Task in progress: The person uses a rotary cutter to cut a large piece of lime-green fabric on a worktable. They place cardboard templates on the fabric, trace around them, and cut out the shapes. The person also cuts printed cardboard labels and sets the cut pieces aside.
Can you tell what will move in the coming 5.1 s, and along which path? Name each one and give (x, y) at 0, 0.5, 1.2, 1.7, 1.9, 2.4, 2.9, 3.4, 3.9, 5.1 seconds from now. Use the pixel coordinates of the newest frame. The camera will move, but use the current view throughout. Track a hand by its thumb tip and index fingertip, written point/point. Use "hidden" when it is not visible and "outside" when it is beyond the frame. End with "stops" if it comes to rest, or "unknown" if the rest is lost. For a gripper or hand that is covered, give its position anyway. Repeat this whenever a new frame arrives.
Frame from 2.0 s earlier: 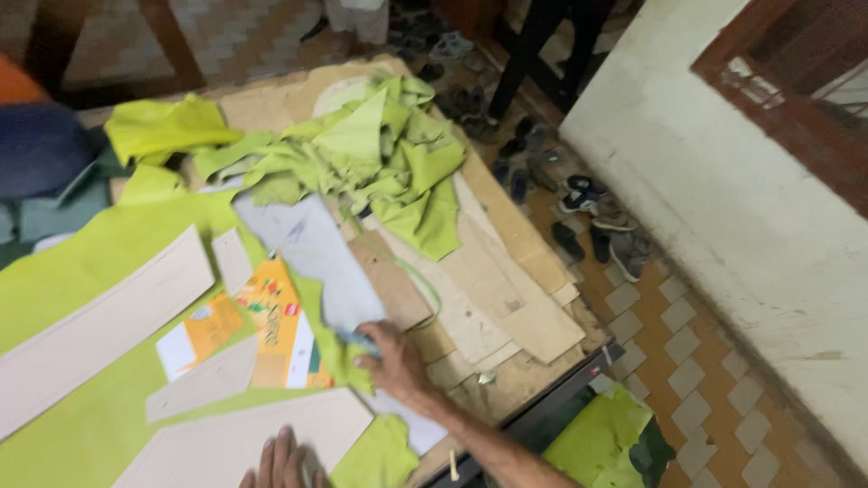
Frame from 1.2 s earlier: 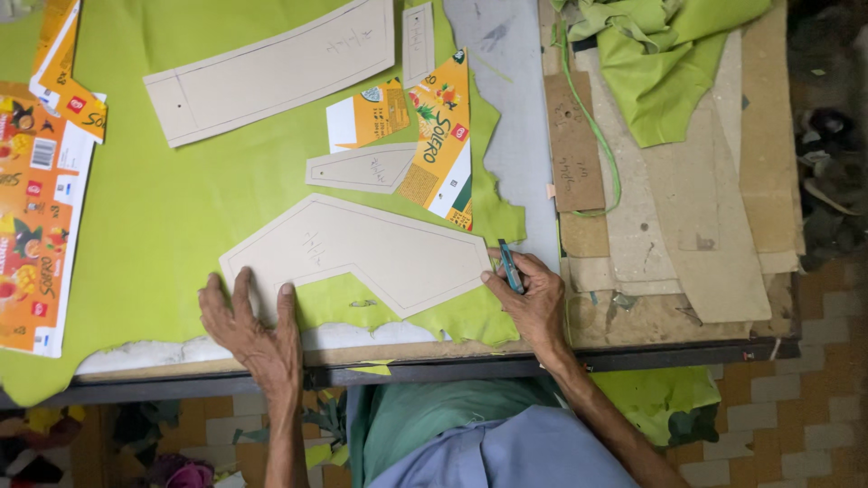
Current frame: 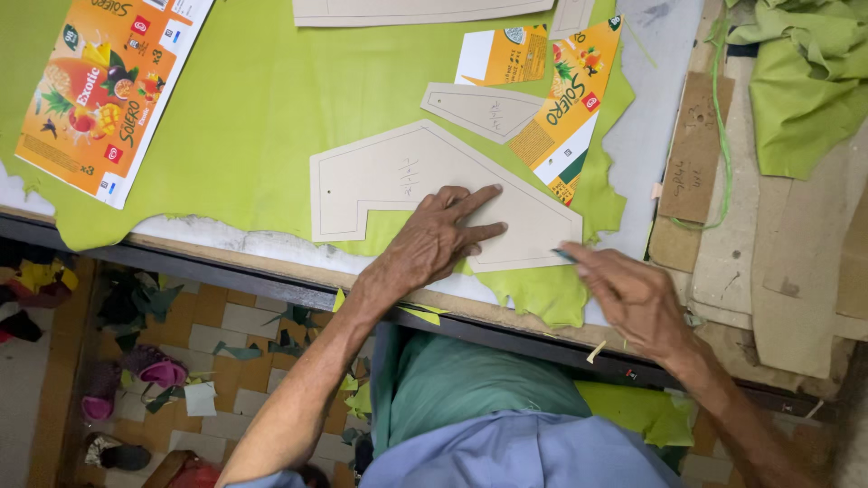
blue utility knife: (576, 263) (601, 262) (631, 260) (651, 359) (642, 376) (588, 249) hidden hidden hidden hidden
ragged lime-green fabric scrap: hidden hidden (539, 279) (562, 340) (588, 372) stops
left hand: (475, 253)/(502, 227) (479, 250)/(513, 228) (482, 239)/(525, 221) (478, 249)/(472, 181) (471, 245)/(463, 182) (404, 192)/(419, 188) (394, 216)/(418, 161) (423, 229)/(419, 165) (382, 198)/(416, 197) (404, 215)/(426, 207)
right hand: (588, 275)/(572, 244) (522, 289)/(483, 265) (644, 272)/(604, 245) (632, 379)/(581, 336) (652, 389)/(625, 350) (585, 270)/(577, 231) (430, 245)/(388, 232) (436, 239)/(385, 227) (474, 240)/(424, 224) (543, 350)/(523, 304)

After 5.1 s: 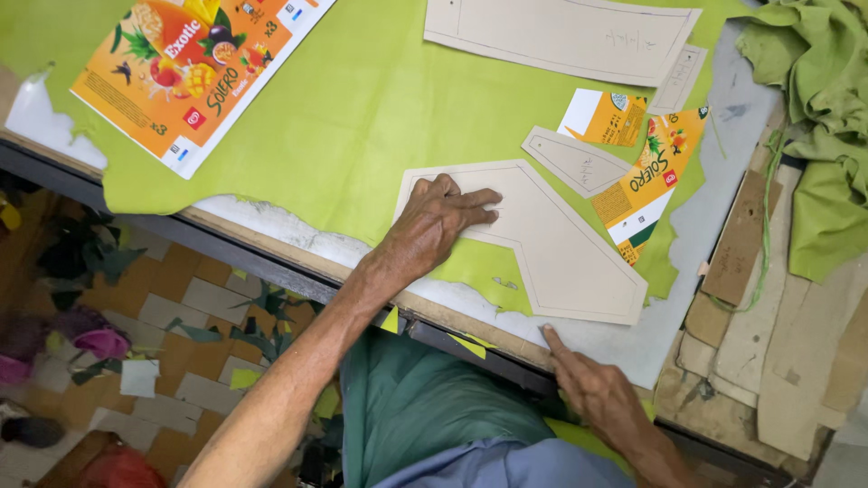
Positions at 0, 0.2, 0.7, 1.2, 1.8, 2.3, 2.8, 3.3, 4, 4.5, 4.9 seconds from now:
blue utility knife: hidden (566, 378) (435, 284) (447, 284) (462, 285) (422, 249) hidden hidden (394, 199) hidden hidden
left hand: (473, 219)/(491, 216) (448, 224)/(489, 206) (422, 228)/(478, 204) (413, 232)/(474, 201) (409, 213)/(433, 195) (407, 215)/(431, 200) (408, 222)/(433, 196) (399, 202)/(438, 188) (437, 173)/(448, 197) (440, 173)/(465, 209) (442, 183)/(469, 206)
right hand: (559, 375)/(550, 327) (555, 361)/(561, 324) (432, 269)/(453, 239) (427, 261)/(448, 234) (459, 304)/(454, 257) (422, 264)/(390, 230) (415, 270)/(391, 235) (472, 287)/(454, 241) (390, 196)/(405, 176) (390, 202)/(402, 163) (365, 295)/(385, 253)

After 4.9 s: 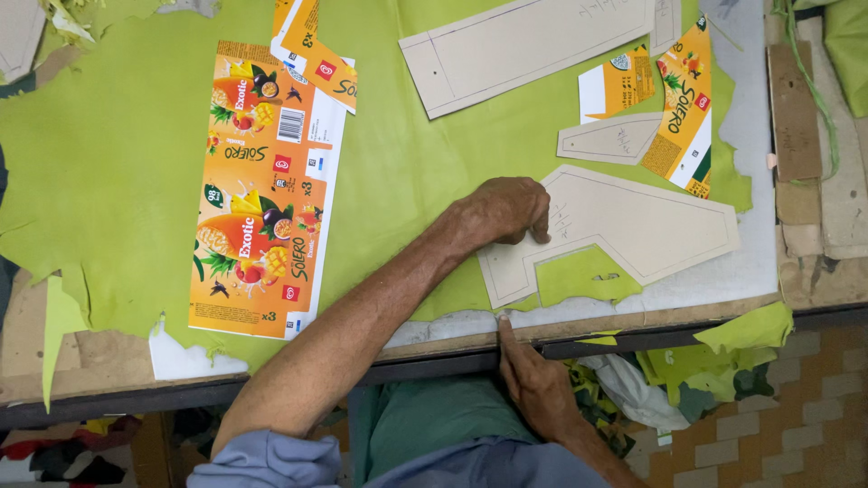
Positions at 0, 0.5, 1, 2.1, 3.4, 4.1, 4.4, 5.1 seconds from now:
blue utility knife: hidden hidden (715, 310) (753, 147) (531, 166) (631, 107) (645, 139) (722, 208)
small lime-green fabric scrap: (586, 275) (595, 265) (795, 380) hidden hidden hidden hidden hidden
curved orange Solero template: (682, 113) (682, 113) (682, 113) (713, 63) (683, 62) stops
left hand: (508, 231)/(540, 236) (502, 208)/(522, 213) (543, 242)/(544, 241) (643, 229)/(606, 199) (624, 223)/(581, 206) (637, 216)/(595, 186) (640, 215)/(590, 186) (643, 230)/(600, 191)
right hand: (505, 360)/(503, 318) (606, 297)/(616, 260) (744, 319)/(734, 310) (749, 154)/(767, 121) (508, 210)/(483, 201) (597, 138)/(575, 135) (612, 156)/(579, 137) (684, 200)/(668, 175)

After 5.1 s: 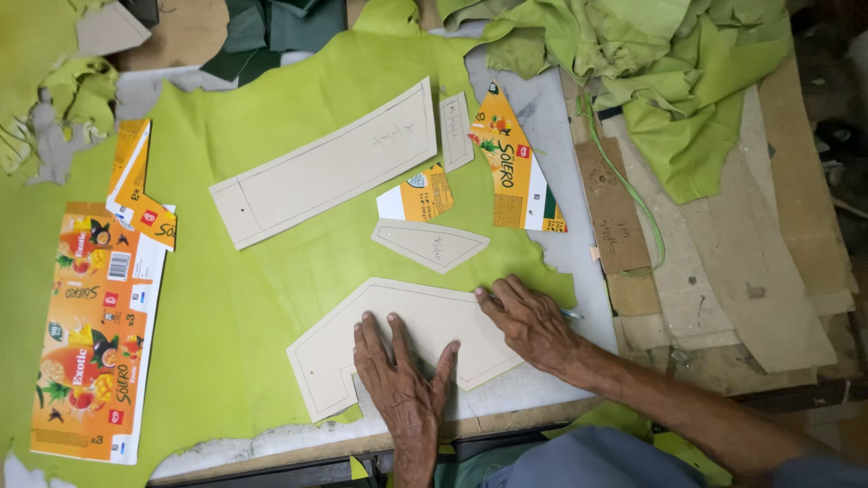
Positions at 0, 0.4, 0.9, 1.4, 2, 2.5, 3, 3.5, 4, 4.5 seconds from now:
blue utility knife: (563, 312) (652, 351) (626, 334) (624, 319) stops
large angular cardboard template: (414, 323) (414, 323) (424, 334) (196, 283) (215, 287) (186, 306) (180, 276) (58, 280) outside outside
large lime-green fabric sheet: (237, 278) (237, 278) (237, 278) (237, 278) (237, 278) (237, 278) (237, 278) (237, 278) (232, 295) (237, 295)
angular lime-green fabric cutout: hidden hidden hidden (399, 318) (489, 385) (240, 291) (218, 306) (117, 299) outside outside
left hand: (455, 348)/(391, 317) (463, 354)/(402, 324) (357, 377)/(322, 331) (81, 430)/(74, 400) (335, 423)/(355, 400) (185, 375)/(117, 341) (197, 336)/(177, 307) (44, 349)/(49, 316) outside outside
right hand: (505, 311)/(481, 289) (618, 344)/(591, 317) (625, 366)/(647, 341) (511, 343)/(533, 311) (567, 370)/(584, 340) (247, 295)/(250, 246) (214, 343)/(224, 288) (495, 317)/(508, 295) (512, 295)/(534, 288) (515, 302)/(529, 295)

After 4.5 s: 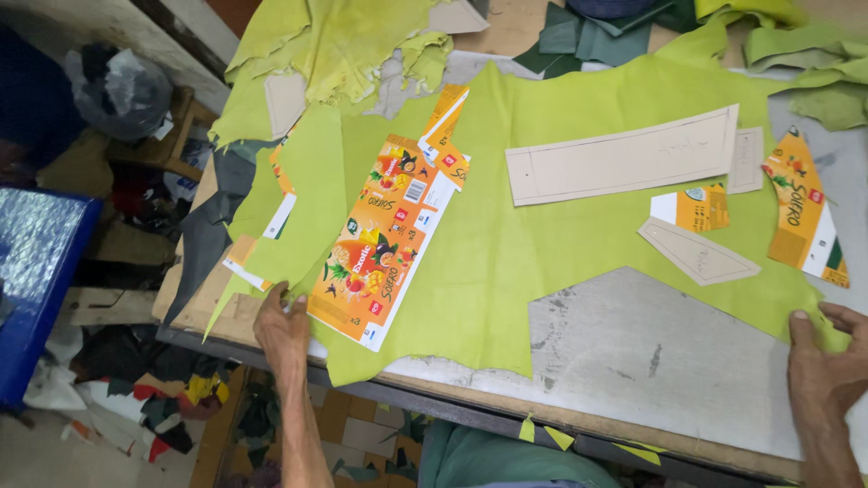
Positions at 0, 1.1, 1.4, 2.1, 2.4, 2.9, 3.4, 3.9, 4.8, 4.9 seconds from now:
large lime-green fabric sheet: (488, 230) (493, 206) (492, 238) (542, 246) (542, 246) (578, 242) (623, 236) (643, 229) (574, 222) (571, 232)
curved orange Solero template: (802, 207) (802, 207) (802, 207) (822, 212) (823, 219) outside outside (764, 327) (628, 268) (652, 301)
long curved cardboard template: (624, 159) (624, 159) (624, 159) (624, 159) (624, 159) (680, 141) (694, 152) stops
small tapered cardboard template: (698, 253) (698, 253) (698, 253) (698, 253) (706, 265) (731, 194) stops
small rectangular cardboard template: (746, 160) (746, 160) (746, 160) (746, 160) (746, 160) (812, 169) (844, 142) stops
small orange and white cardboard piece: (689, 207) (689, 207) (689, 207) (689, 207) (714, 218) (764, 171) stops
left hand: (302, 298)/(282, 286) (359, 278)/(343, 266) (370, 280)/(356, 269) (690, 290)/(699, 264) (756, 293)/(763, 251) (759, 300)/(767, 251) (836, 424)/(830, 351) (786, 329)/(766, 300) (635, 241)/(650, 229) (657, 254)/(680, 252)
right hand: (799, 324)/(821, 323) (834, 286)/(844, 292) (816, 334)/(823, 339) (827, 268)/outside (857, 274)/outside outside outside (818, 390)/(816, 376) (803, 319)/(823, 332) (824, 330)/(845, 340)

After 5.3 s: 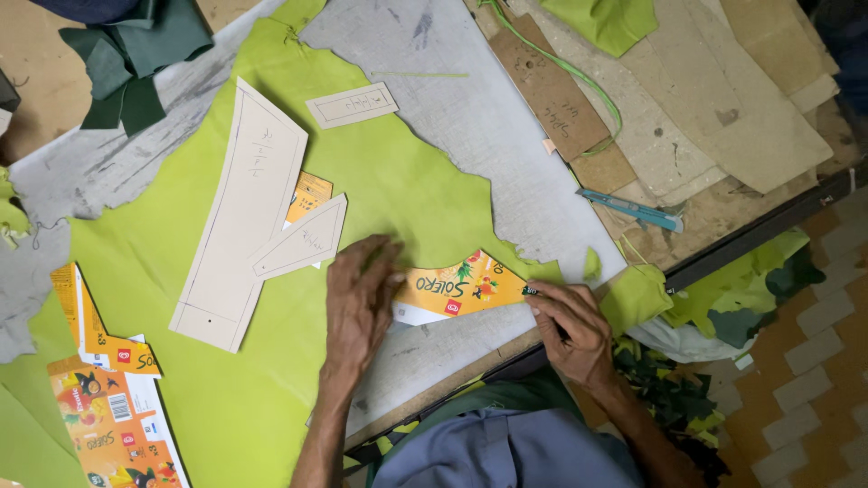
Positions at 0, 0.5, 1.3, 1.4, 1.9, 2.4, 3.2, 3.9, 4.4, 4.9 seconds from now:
blue utility knife: (631, 210) (631, 210) (631, 210) (631, 210) (642, 205) (679, 223) (528, 258) (635, 254) (408, 250) (393, 238)
left hand: (397, 277)/(397, 253) (375, 333)/(378, 311) (370, 351)/(381, 329) (373, 352)/(385, 329) (498, 312)/(492, 286) (517, 299)/(494, 282) (515, 303)/(505, 267) (483, 312)/(462, 282) (464, 312)/(447, 294) (459, 310)/(448, 298)
right hand: (539, 306)/(535, 292) (533, 305)/(531, 289) (527, 312)/(527, 298) (530, 310)/(530, 296) (659, 238)/(652, 215) (667, 213)/(671, 191) (517, 259)/(508, 242) (629, 267)/(621, 247) (426, 259)/(406, 241) (407, 257)/(387, 230)

